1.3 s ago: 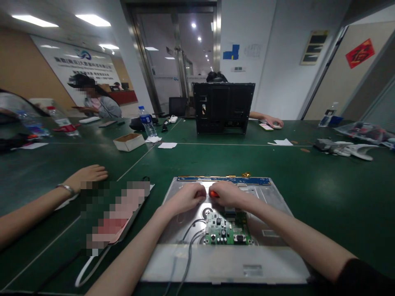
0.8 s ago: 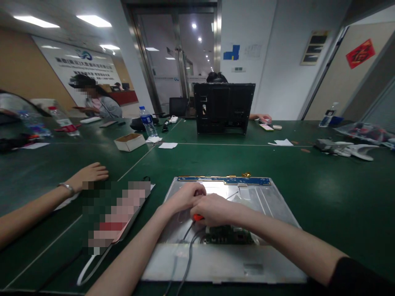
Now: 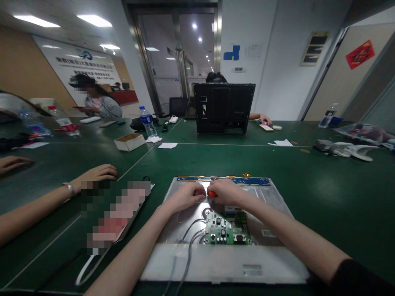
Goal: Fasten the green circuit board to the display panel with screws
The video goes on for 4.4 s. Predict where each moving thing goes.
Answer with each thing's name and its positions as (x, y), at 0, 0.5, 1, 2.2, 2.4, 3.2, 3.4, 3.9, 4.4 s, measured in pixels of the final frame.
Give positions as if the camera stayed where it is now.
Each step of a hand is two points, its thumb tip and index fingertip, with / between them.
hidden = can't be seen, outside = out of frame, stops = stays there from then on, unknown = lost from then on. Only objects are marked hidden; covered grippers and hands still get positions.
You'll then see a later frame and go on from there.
orange and black screwdriver: (212, 194) (256, 216) (256, 234) (259, 219) (258, 219) (252, 221) stops
left hand: (203, 198)/(203, 200) (202, 207)/(203, 205) (204, 215)/(207, 213) (207, 214)/(205, 213) (207, 214)/(206, 212) (209, 214)/(207, 211) stops
right hand: (214, 197)/(212, 197) (251, 213)/(239, 206) (249, 232)/(238, 220) (257, 244)/(238, 209) (253, 243)/(238, 211) (246, 246)/(238, 212) (246, 246)/(237, 210) (246, 246)/(236, 211) (249, 244)/(236, 210)

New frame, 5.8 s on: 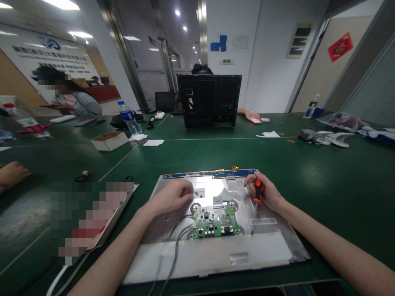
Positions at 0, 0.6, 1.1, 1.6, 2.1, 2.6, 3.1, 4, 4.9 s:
orange and black screwdriver: (259, 192) (258, 193) (258, 188) (219, 164) (204, 173) (201, 179) (200, 180) (197, 181) (195, 182)
left hand: (193, 196)/(190, 199) (196, 210)/(196, 210) stops
right hand: (254, 171)/(246, 187) (254, 171)/(246, 187) (254, 168)/(248, 182) (213, 165)/(216, 166) (196, 181)/(199, 157) (196, 187)/(196, 164) (195, 188)/(196, 164) (196, 189)/(191, 166) (199, 190)/(187, 170)

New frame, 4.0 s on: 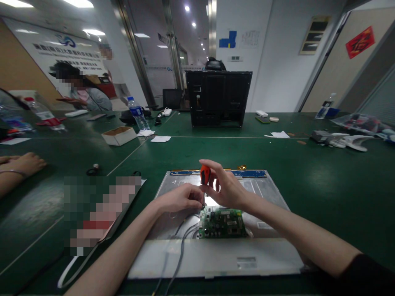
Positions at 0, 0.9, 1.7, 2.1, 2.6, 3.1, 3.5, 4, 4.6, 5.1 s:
right hand: (203, 187)/(200, 164) (207, 188)/(195, 167) (204, 190)/(192, 170) (202, 189)/(193, 171) (204, 187)/(195, 169) (203, 187)/(194, 168) (202, 185)/(196, 172) (206, 185)/(198, 170) (205, 187)/(197, 171) (201, 188)/(195, 175)

